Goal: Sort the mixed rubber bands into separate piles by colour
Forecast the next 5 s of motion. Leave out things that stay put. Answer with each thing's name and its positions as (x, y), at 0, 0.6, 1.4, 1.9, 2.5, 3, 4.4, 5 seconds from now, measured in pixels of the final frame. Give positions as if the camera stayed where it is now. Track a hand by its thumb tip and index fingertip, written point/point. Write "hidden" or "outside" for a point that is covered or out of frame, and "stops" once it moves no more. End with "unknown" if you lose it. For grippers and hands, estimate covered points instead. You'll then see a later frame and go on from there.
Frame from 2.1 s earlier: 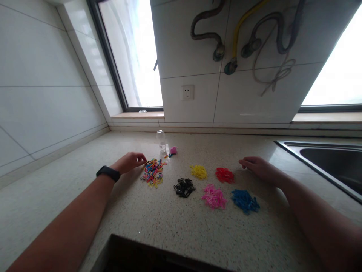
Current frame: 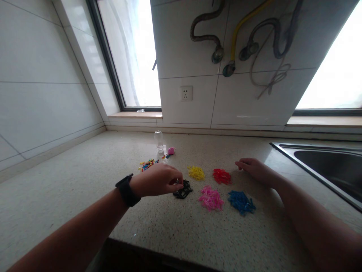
black rubber band: hidden hidden hidden hidden (146, 158) (166, 147) (175, 180) hidden
left hand: (182, 187)/(181, 189) (181, 191)/(180, 193) (146, 158)/(145, 159) (145, 162)/(144, 161) (146, 158)/(145, 158) (162, 147)/(162, 149) (174, 179)/(173, 182) (174, 176)/(172, 178)

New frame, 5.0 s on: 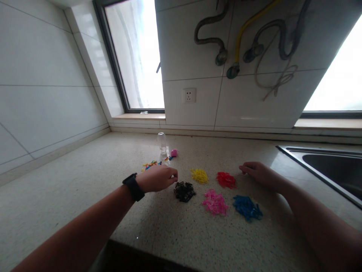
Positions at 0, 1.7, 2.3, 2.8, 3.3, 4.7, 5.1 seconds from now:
blue rubber band: (170, 158) (170, 158) (170, 158) (170, 158) (170, 158) (236, 161) (234, 172)
left hand: (177, 179)/(175, 181) outside outside outside outside outside outside
right hand: (238, 167)/(244, 176) (239, 167)/(244, 176) (213, 165)/(215, 170) (176, 161)/(175, 161) (175, 156)/(174, 157) (236, 164)/(233, 166) (237, 176)/(234, 178)

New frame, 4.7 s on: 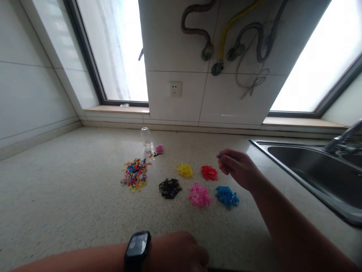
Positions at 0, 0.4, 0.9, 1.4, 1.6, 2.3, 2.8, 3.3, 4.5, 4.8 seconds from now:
blue rubber band: (220, 155) (219, 166) (226, 166) (231, 188) (231, 190) hidden hidden hidden hidden hidden
left hand: outside outside outside outside outside outside (202, 244)/(194, 241) (141, 151)/(141, 155) (142, 161)/(141, 161) (147, 149)/(147, 150)
right hand: (220, 158)/(217, 160) (222, 170)/(218, 171) (226, 172)/(226, 171) (234, 191)/(236, 192) (235, 192)/(236, 194) (227, 177)/(233, 182) (225, 171)/(231, 177) stops

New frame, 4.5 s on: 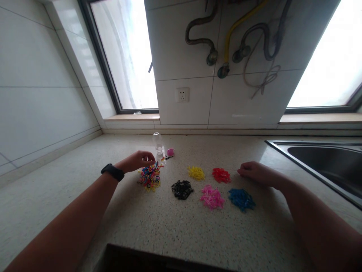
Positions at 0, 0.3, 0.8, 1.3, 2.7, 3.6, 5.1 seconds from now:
red rubber band: hidden (160, 154) (168, 157) (186, 167) (186, 169) (185, 163) (210, 170)
yellow rubber band: hidden (161, 157) (170, 160) (191, 170) (224, 156) (225, 154) (233, 147)
left hand: (155, 163)/(154, 164) (159, 152)/(159, 153) (166, 154)/(166, 154) (184, 164)/(183, 165) (183, 166)/(182, 170) (184, 165)/(183, 172) (212, 169)/(210, 165)
right hand: (236, 172)/(244, 179) (236, 172)/(243, 179) (235, 172)/(243, 178) (208, 172)/(208, 176) (225, 157)/(223, 163) (224, 156)/(215, 162) (233, 150)/(230, 154)

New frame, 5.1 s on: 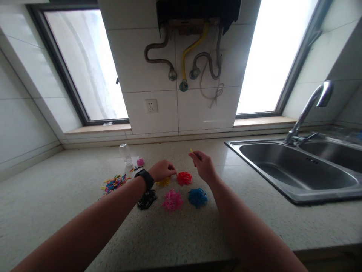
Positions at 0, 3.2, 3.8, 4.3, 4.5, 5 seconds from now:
left hand: (177, 173)/(176, 169) outside outside outside stops
right hand: (190, 154)/(190, 158) (173, 165)/(164, 169) (208, 165)/(203, 165) (202, 168)/(199, 170) stops

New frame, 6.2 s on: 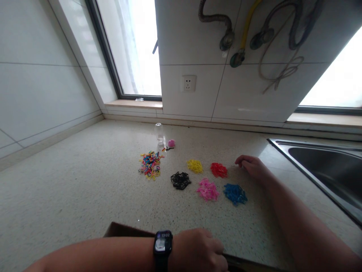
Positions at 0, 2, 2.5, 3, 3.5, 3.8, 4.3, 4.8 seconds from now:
black rubber band: hidden hidden (181, 148) (201, 159) (207, 178) (209, 183) (209, 177) (189, 167)

